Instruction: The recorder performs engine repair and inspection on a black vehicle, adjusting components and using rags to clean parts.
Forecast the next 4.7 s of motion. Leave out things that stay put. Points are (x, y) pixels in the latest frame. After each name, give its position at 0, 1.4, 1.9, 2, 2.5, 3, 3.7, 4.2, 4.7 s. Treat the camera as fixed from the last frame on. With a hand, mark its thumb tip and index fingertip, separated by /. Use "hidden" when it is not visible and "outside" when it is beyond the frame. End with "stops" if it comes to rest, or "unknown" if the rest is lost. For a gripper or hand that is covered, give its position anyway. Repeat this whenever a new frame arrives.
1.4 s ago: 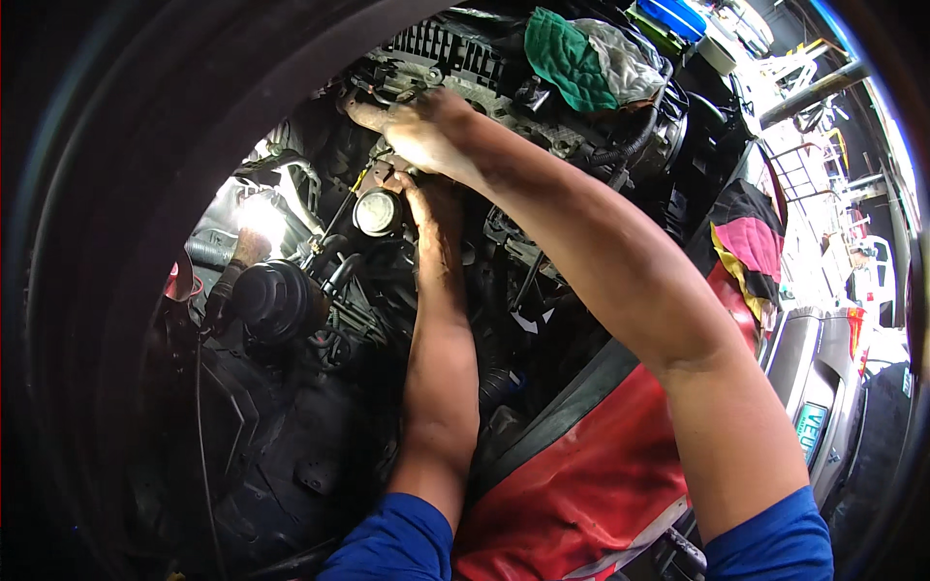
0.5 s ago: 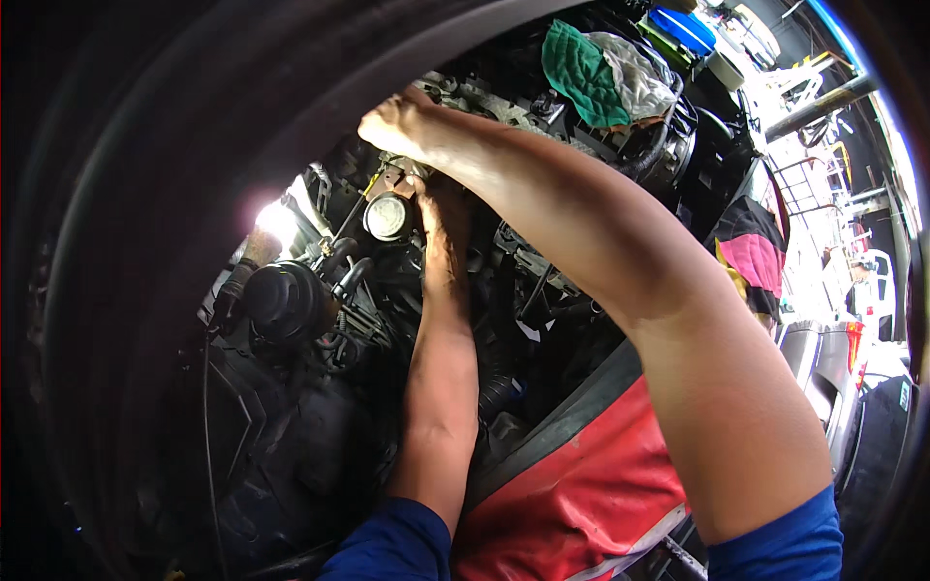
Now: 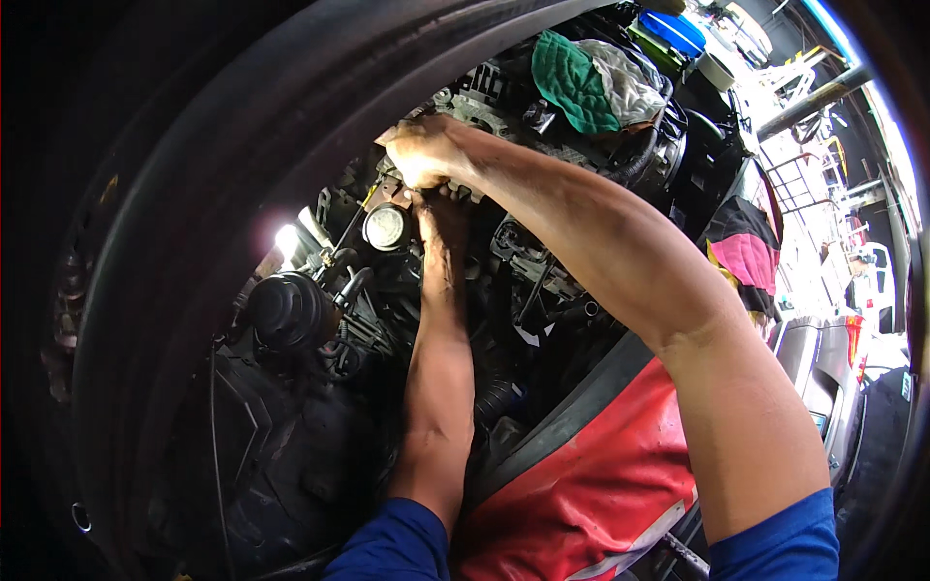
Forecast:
ratchet wrench with yellowish handle: hidden hidden (404, 150) (400, 141) (423, 149) (476, 130) hidden hidden hidden
left hand: (412, 191)/(438, 170) (411, 186)/(440, 168) (411, 191)/(434, 171) (409, 190)/(434, 170) (407, 182)/(432, 159) (428, 190)/(433, 135) (355, 152)/(333, 155) (341, 153)/(321, 153) (341, 157)/(324, 153)
right hand: (412, 172)/(415, 168) (404, 166)/(372, 154) (426, 190)/(427, 183) (417, 180)/(425, 181) (430, 156)/(410, 122) (481, 176)/(472, 141) (517, 119)/(512, 92) (515, 120)/(508, 102) (512, 129)/(506, 112)

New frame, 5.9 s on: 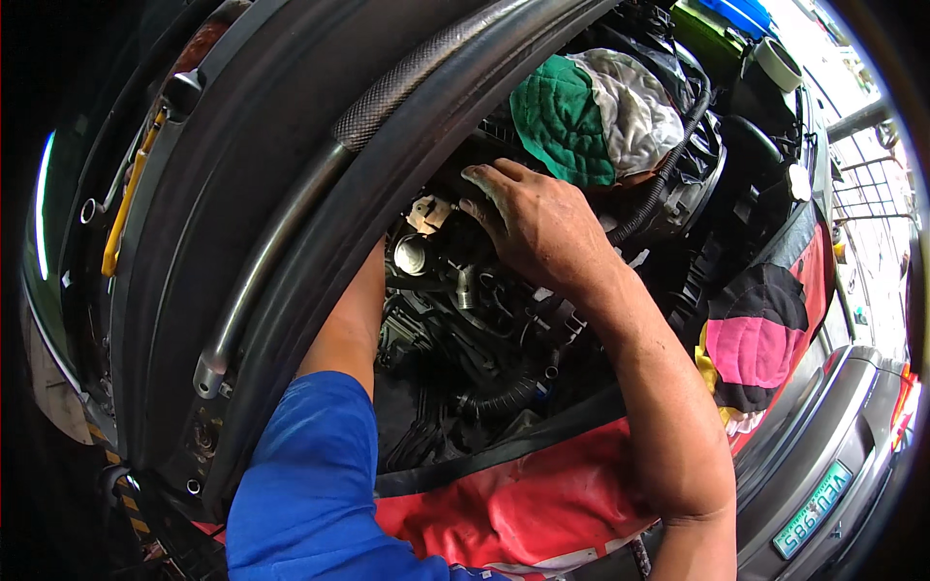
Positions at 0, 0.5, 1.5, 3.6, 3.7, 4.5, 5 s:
ratchet wrench with yellowish handle: hidden hidden (377, 462) (423, 410) (431, 416) (416, 394) (395, 424)
steel socket extension: hidden hidden (345, 457) (362, 415) (366, 422) (361, 393) (363, 435)
left hand: (372, 171)/(361, 158) (399, 211)/(390, 186) (365, 463)/(346, 448) (389, 416)/(362, 386) (394, 427)/(361, 387) (344, 393)/(373, 392) (328, 402)/(378, 432)
right hand: (488, 211)/(483, 173) (451, 231)/(432, 186) (356, 477)/(401, 460) (368, 393)/(375, 387) (378, 406)/(383, 396) (368, 397)/(372, 371) (373, 451)/(373, 412)

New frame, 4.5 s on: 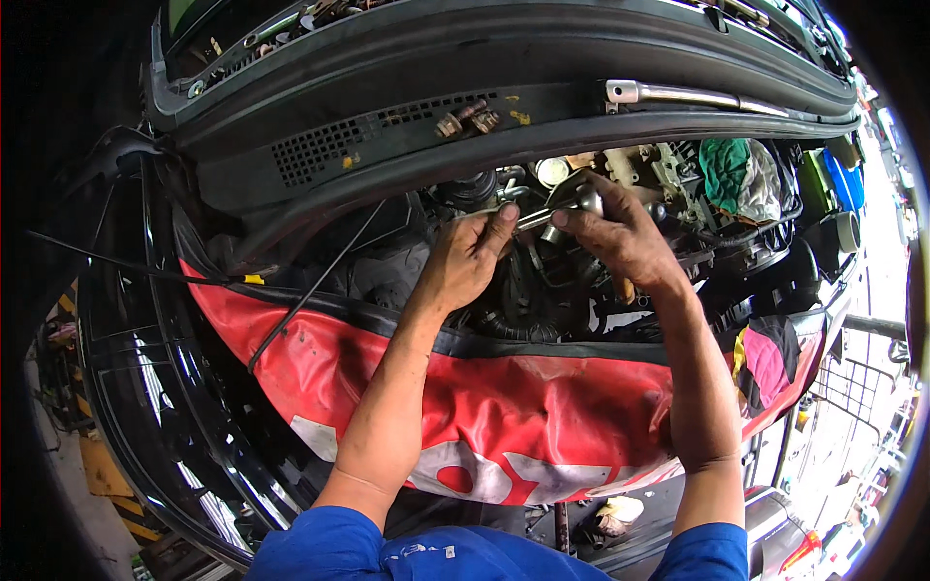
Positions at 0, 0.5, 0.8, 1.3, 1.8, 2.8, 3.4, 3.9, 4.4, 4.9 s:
ratchet wrench with yellowish handle: (599, 240) (570, 251) (588, 215) (641, 153) (672, 150) (675, 130) (672, 129) (676, 129) (675, 128) (689, 130)
steel socket extension: (529, 221) (510, 253) (500, 216) (524, 172) hidden hidden hidden hidden hidden (571, 192)
left hand: (515, 211)/(510, 234) (512, 205)/(501, 266) (479, 186)/(496, 241) (524, 175)/(526, 181) (522, 151)/(513, 148) (489, 168)/(487, 159) (479, 170)/(479, 158) (483, 177)/(475, 163) (490, 169)/(482, 161) (576, 204)/(576, 197)
right hand: (563, 219)/(561, 208) (532, 264)/(544, 237) (604, 249)/(602, 236) (642, 170)/(638, 153) (671, 152)/(668, 147) (678, 142)/(679, 135) (676, 144)/(673, 137) (678, 144)/(674, 135) (676, 142)/(678, 143) (691, 142)/(694, 141)

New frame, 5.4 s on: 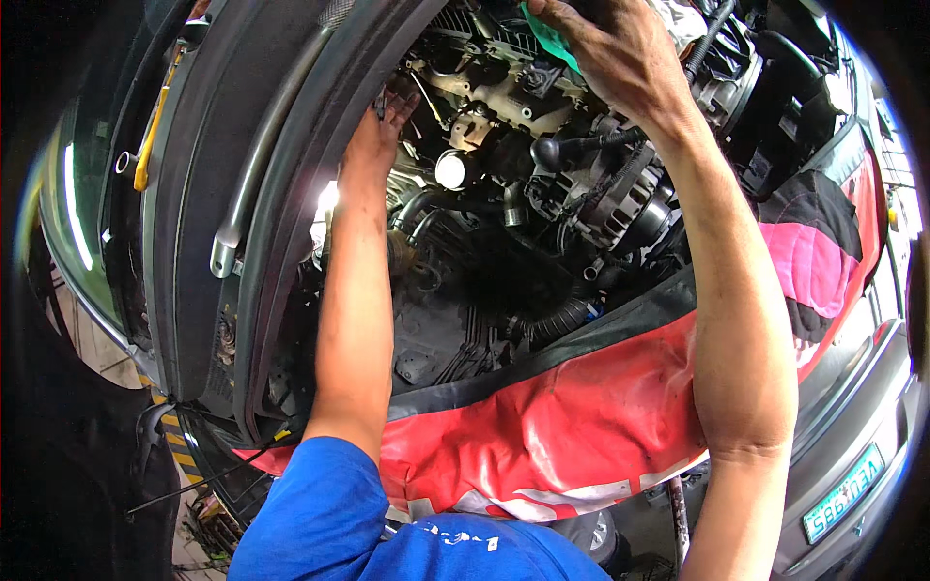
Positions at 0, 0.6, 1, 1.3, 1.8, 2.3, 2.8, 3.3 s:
ratchet wrench with yellowish handle: (490, 26) (509, 8) outside outside outside (506, 5) (481, 34) (723, 295)
left hand: (374, 82)/(389, 73) (446, 91)/(438, 92) (415, 103)/(407, 97) (455, 114)/(447, 103) (495, 132)/(491, 125) (481, 269)/(458, 223) (500, 456)/(471, 418) (510, 478)/(476, 459)
right hand: outside outside outside outside (527, 5)/outside (515, 7)/(532, 9) (488, 43)/(504, 36) (743, 366)/(774, 335)

